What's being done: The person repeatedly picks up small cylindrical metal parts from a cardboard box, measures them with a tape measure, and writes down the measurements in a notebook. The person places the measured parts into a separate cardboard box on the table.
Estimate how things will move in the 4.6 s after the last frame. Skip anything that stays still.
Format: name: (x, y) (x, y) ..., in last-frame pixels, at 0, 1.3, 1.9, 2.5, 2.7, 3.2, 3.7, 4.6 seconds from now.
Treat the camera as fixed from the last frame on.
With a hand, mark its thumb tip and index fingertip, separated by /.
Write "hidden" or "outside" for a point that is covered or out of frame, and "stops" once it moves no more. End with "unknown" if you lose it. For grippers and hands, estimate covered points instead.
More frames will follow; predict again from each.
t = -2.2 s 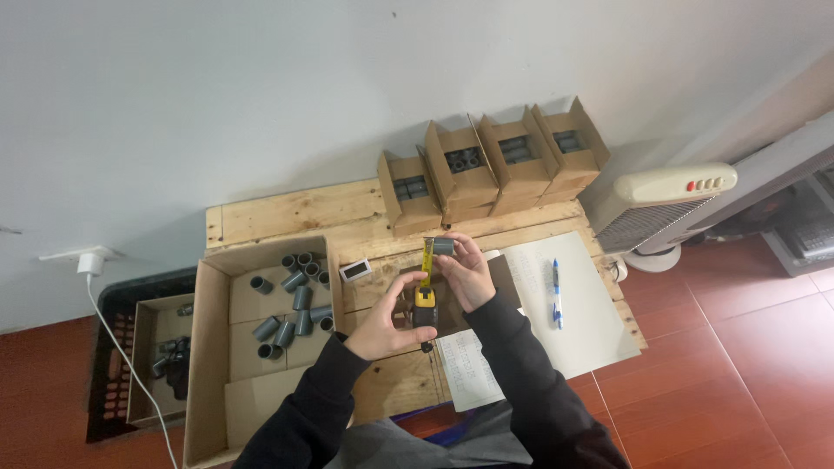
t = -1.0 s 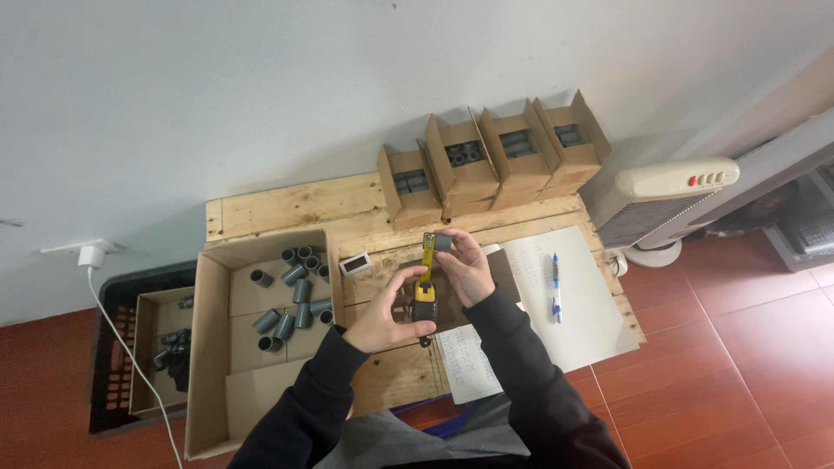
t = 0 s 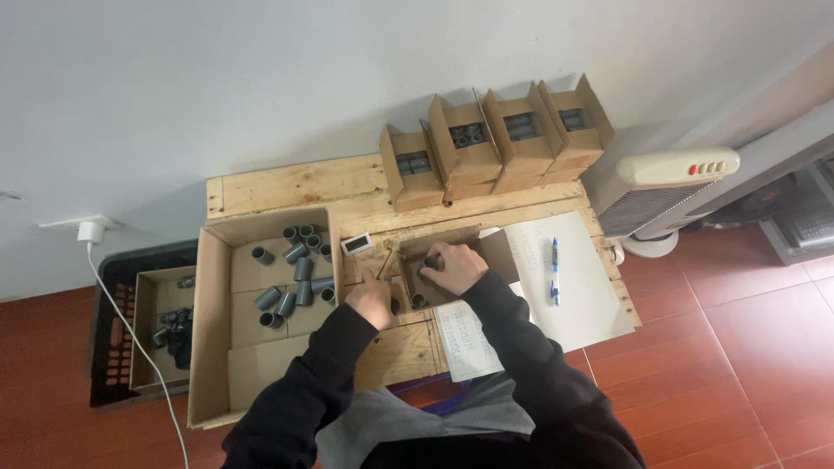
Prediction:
small gray cylindrical fitting: (431, 262) (412, 289) stops
small gray cylindrical fitting: (270, 319) (270, 319) (270, 319) (270, 319) (270, 319) (268, 321) (266, 323) (442, 222)
left hand: (398, 322)/(380, 295) (408, 325)/(380, 287) (412, 322)/(385, 265) (414, 325)/(387, 269) (414, 325)/(386, 265) (328, 273)/(331, 261) (267, 332)/(265, 318) (388, 326)/(381, 295)
right hand: (426, 272)/(432, 261) (556, 268)/(552, 245) (537, 256)/(538, 256) (535, 261)/(536, 262) (542, 256)/(542, 254) (573, 271)/(547, 256) (577, 266)/(557, 249) (431, 232)/(436, 216)

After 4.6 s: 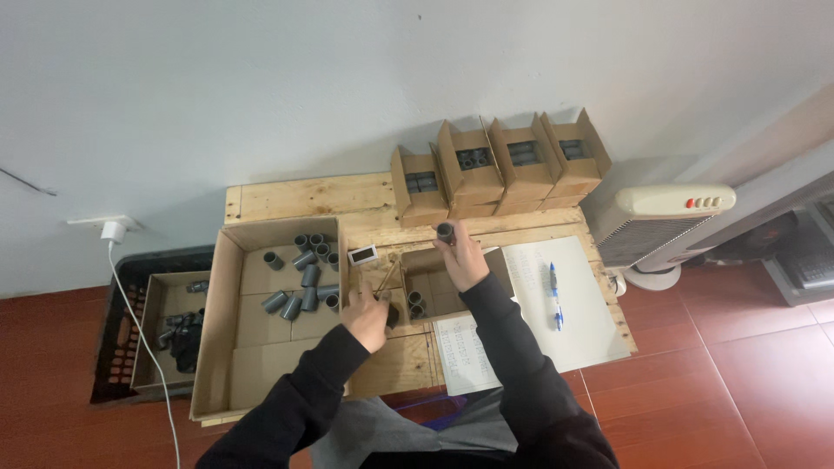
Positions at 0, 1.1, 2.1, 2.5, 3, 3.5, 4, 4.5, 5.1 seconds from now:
yellow and black tape measure: (390, 314) (418, 286) stops
left hand: (389, 332)/(384, 301) (427, 303)/(428, 254) (425, 308)/(425, 260) (423, 306)/(423, 259) (427, 300)/(421, 246) stops
right hand: (435, 242)/(441, 227) (445, 241)/(450, 223) (443, 247)/(444, 226) (441, 244)/(442, 224) (437, 230)/(444, 217) (425, 229)/(425, 218) stops

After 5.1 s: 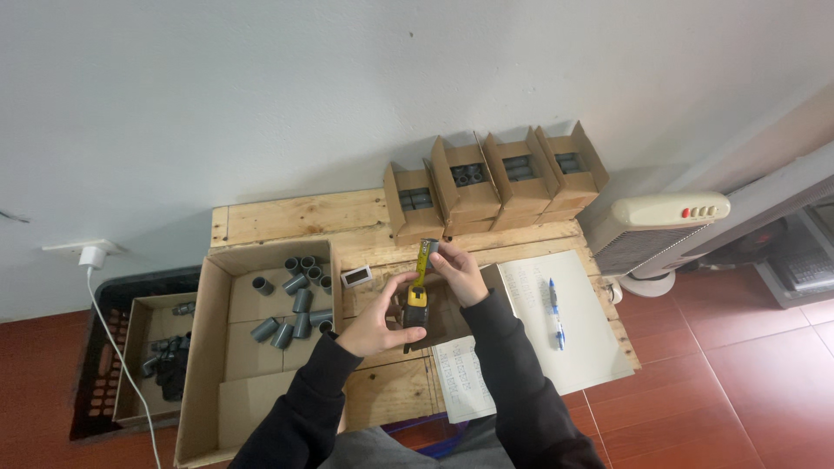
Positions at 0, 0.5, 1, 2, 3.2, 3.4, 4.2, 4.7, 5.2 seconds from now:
yellow and black tape measure: (414, 310) (415, 309) (417, 308) (418, 310) (419, 308) (418, 308) (412, 304) (381, 307) (389, 335)
small gray cylindrical fitting: (429, 250) (430, 249) (438, 245) (436, 244) (440, 246) (440, 246) (440, 243) (440, 263) (427, 286)
left hand: (426, 331)/(418, 271) (426, 330)/(417, 271) (426, 338)/(418, 273) (428, 334)/(420, 272) (429, 333)/(421, 270) (430, 333)/(420, 271) (423, 330)/(413, 267) (403, 327)/(380, 296) (398, 358)/(381, 308)
right hand: (423, 252)/(423, 239) (425, 251)/(423, 239) (444, 245)/(435, 239) (446, 244)/(433, 244) (431, 255)/(442, 235) (432, 256)/(442, 236) (438, 252)/(443, 233) (450, 258)/(444, 248) (420, 293)/(426, 283)

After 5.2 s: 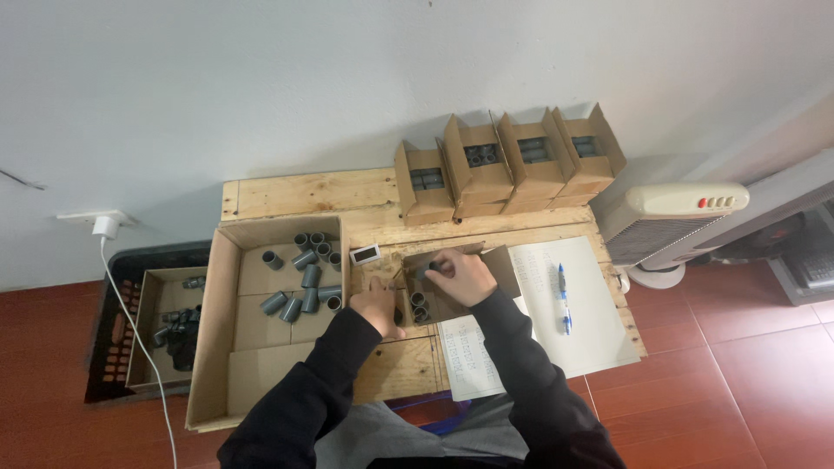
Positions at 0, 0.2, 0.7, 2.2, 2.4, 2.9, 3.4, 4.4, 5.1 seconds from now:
blue and white pen: (564, 298) (564, 298) (564, 298) (568, 278) (566, 278) (576, 289) (569, 297) (568, 289) (568, 289)
small gray cylindrical fitting: (437, 266) (428, 273) (417, 285) stops
small gray cylindrical fitting: (274, 304) (274, 304) (274, 304) (274, 304) (274, 304) (274, 304) (274, 304) (277, 299) (415, 273)
left hand: (405, 336)/(388, 287) (413, 331)/(395, 241) (418, 334)/(417, 245) (427, 331)/(424, 244) (426, 330)/(423, 243) (426, 329)/(421, 244) (422, 332)/(419, 246) (270, 308)/(273, 293) (420, 288)/(410, 254)
right hand: (428, 273)/(435, 263) (420, 279)/(432, 273) (429, 280)/(430, 287) (538, 278)/(538, 277) (538, 277)/(539, 277) (550, 277)/(550, 270) (581, 284)/(565, 270) (512, 268)/(498, 263) (417, 281)/(413, 256)

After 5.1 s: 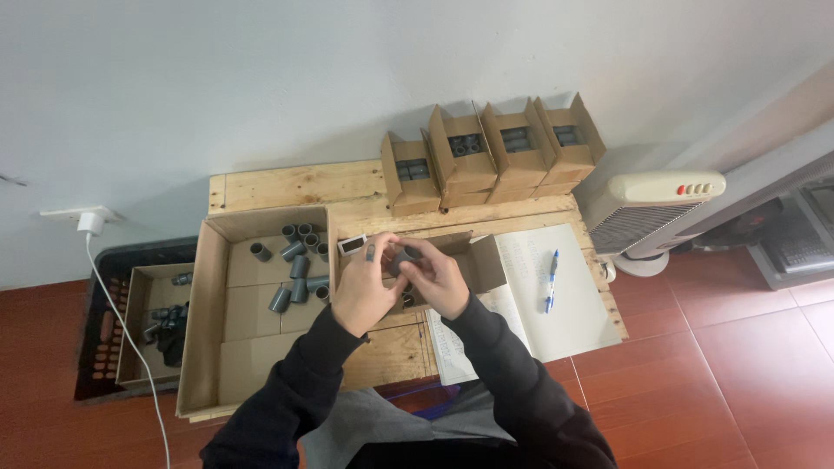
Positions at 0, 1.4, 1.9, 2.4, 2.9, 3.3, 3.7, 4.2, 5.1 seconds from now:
yellow and black tape measure: hidden (390, 263) (403, 260) stops
small gray cylindrical fitting: (401, 257) (428, 212) stops
left hand: (407, 271)/(396, 238) (393, 260)/(399, 244) (412, 267)/(409, 239) (412, 268)/(409, 240) (412, 269)/(409, 239) (421, 284)/(410, 239) stops
right hand: (404, 265)/(400, 241) (415, 223)/(423, 204) (422, 223)/(426, 201) (423, 223)/(427, 201) (424, 222)/(429, 201) (420, 219)/(428, 198) (428, 211)/(427, 191) stops

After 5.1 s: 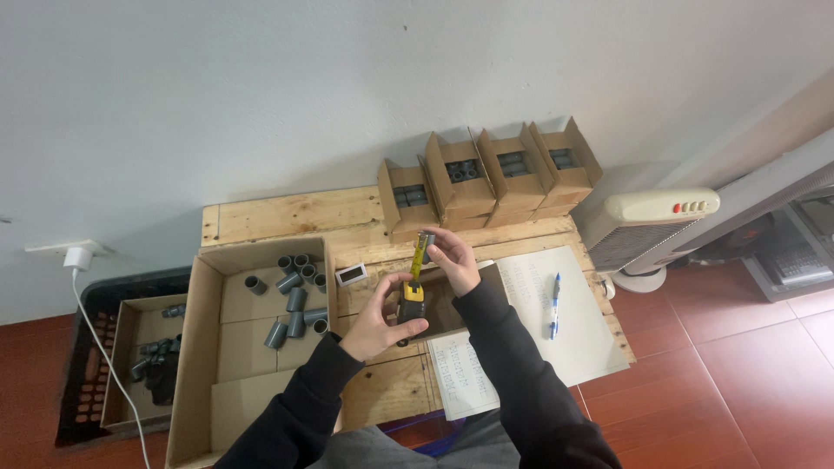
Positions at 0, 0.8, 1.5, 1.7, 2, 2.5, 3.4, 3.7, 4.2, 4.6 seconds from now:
left hand: (429, 324)/(412, 276) (429, 328)/(414, 277) (431, 332)/(416, 281) (430, 331)/(416, 281) (430, 332)/(417, 281) (432, 332)/(416, 280) (432, 327)/(413, 274) (432, 327)/(413, 274) (431, 327)/(413, 274) (418, 314)/(401, 262)

